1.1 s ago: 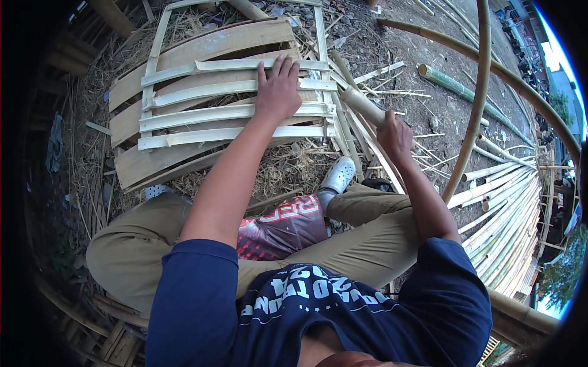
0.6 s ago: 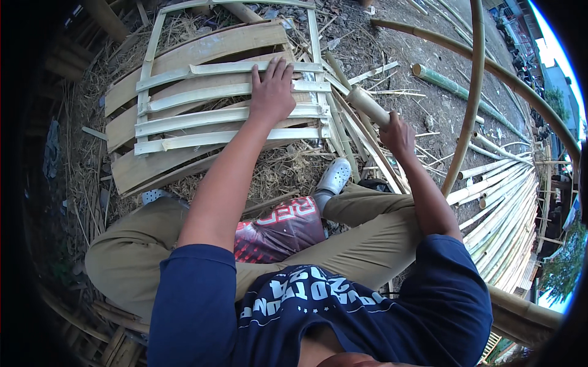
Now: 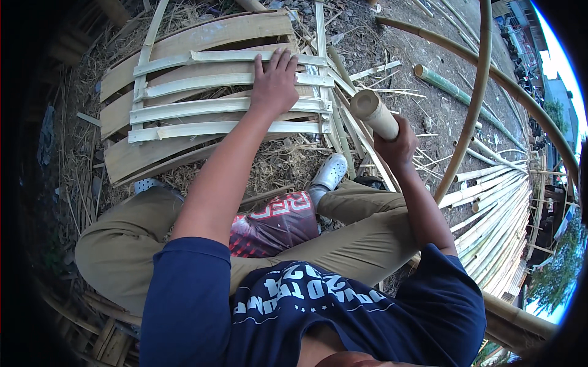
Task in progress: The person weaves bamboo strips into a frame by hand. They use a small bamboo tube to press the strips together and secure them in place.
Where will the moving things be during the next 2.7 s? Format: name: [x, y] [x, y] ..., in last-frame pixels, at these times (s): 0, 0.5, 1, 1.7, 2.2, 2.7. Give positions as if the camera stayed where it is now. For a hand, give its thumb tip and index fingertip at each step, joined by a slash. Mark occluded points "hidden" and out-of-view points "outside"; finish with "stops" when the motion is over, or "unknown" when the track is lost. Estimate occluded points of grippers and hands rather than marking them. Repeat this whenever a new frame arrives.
short thick bamboo tube: [378, 117] [364, 145] [361, 121] [358, 143] [369, 126] [370, 124]
right hand: [378, 125]/[388, 116] [371, 140]/[381, 127] [381, 125]/[379, 113] [379, 135]/[381, 125] [386, 128]/[390, 117] [388, 132]/[391, 121]

